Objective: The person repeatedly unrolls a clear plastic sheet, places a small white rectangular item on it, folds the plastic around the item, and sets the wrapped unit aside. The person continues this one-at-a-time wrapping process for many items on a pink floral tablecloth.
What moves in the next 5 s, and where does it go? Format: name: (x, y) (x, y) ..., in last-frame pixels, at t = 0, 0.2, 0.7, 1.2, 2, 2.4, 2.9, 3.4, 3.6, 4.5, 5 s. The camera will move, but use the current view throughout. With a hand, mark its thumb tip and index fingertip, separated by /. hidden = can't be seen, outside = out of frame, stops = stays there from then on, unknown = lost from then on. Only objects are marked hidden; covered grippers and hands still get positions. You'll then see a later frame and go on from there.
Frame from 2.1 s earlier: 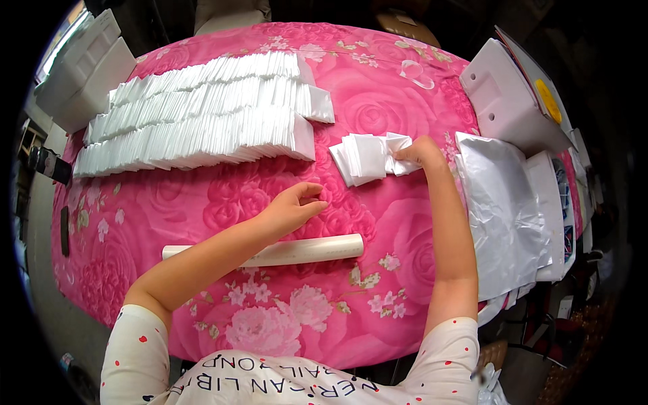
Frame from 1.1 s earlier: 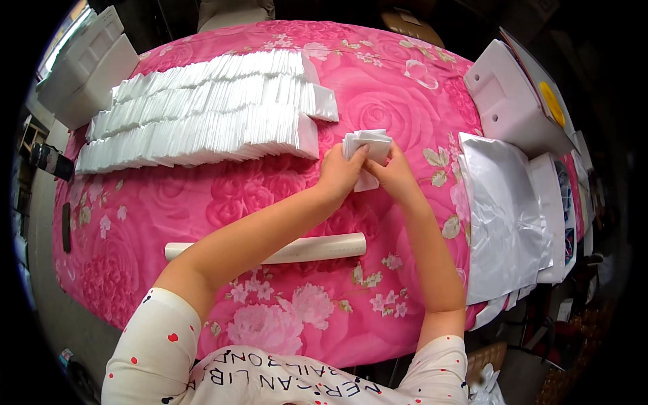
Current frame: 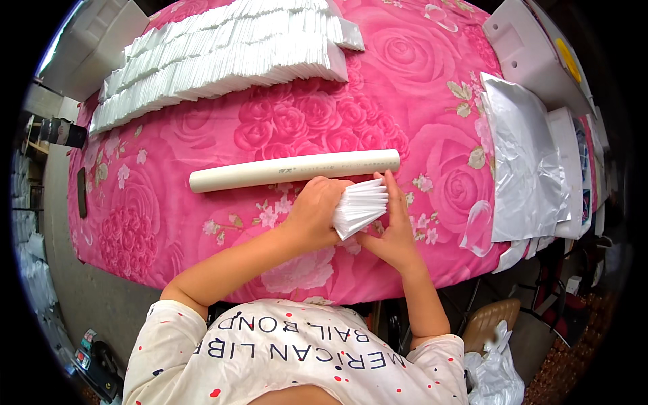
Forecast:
stack of folded white plastic pieces: (360, 207) (362, 226) (345, 227) (353, 220) (385, 209) (433, 63) (357, 1) (365, 11) (360, 8) hidden hidden
left hand: (352, 223)/(356, 176) (343, 223)/(371, 181) (337, 250)/(322, 179) (338, 245)/(330, 190) (362, 268)/(379, 230) (359, 262)/(373, 229) (362, 262)/(375, 231) (363, 259)/(376, 233) (364, 260)/(377, 234) (314, 264)/(326, 249) (281, 265)/(291, 251)
right hand: (353, 233)/(386, 172) (352, 239)/(375, 184) (346, 243)/(367, 189) (359, 234)/(378, 218) (390, 228)/(394, 220) (438, 75)/(445, 76) (351, 8)/(370, 11) (369, 12)/(367, 9) (363, 15)/(364, 12) (415, 164)/(423, 137) (489, 192)/(507, 184)

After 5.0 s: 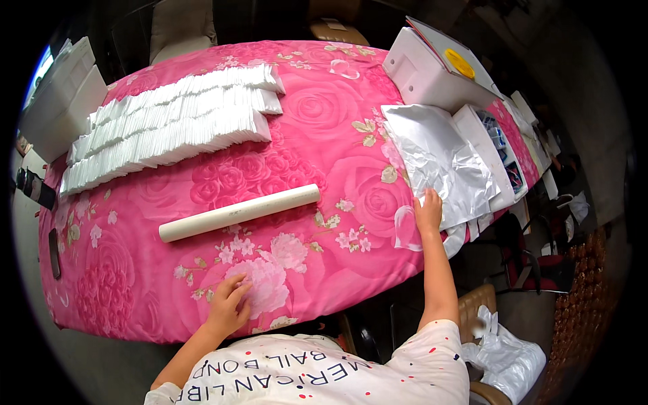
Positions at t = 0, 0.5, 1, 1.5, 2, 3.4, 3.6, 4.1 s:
white plastic pipe: (241, 212) (241, 212) (241, 212) (239, 208) (220, 211) (134, 194) stops
white plastic apron sheet: (440, 164) (436, 167) (441, 170) (434, 166) (436, 165) (320, 236) (219, 252) (243, 245)
left hand: (245, 301)/(249, 285) (231, 262)/(238, 242) (226, 238)/(221, 204) (226, 234)/(221, 200) (203, 231)/(200, 206) (169, 223)/(206, 219) (130, 235)/(196, 228) (153, 270)/(164, 268)
right hand: (412, 200)/(427, 188) (450, 212)/(460, 217) (469, 213)/(468, 216) (468, 192)/(463, 195) (459, 199)/(461, 205) (300, 170)/(298, 169) (254, 277)/(258, 270) (147, 305)/(143, 295)

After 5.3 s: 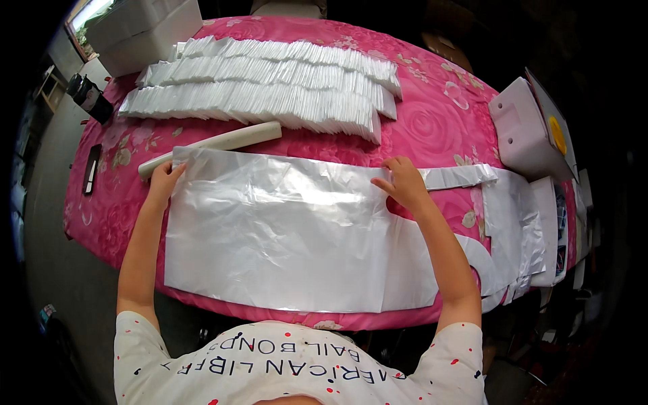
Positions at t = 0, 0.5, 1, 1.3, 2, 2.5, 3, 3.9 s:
white plastic pipe: (211, 145) (211, 145) (211, 145) (211, 145) (213, 135) (227, 121) (219, 229) (462, 243)
left hand: (183, 163)/(184, 167) (166, 158)/(168, 162) (159, 156)/(159, 161) (158, 159)/(148, 157) (221, 222)/(203, 184) (208, 215)/(190, 181) (192, 206)/(179, 176) unknown
right hand: (376, 183)/(390, 172) (419, 206)/(421, 188) (482, 212)/(486, 202) (490, 203)/(496, 190) (218, 143)/(214, 131) (217, 142)/(224, 113) (204, 223)/(213, 185) (462, 229)/(484, 212)

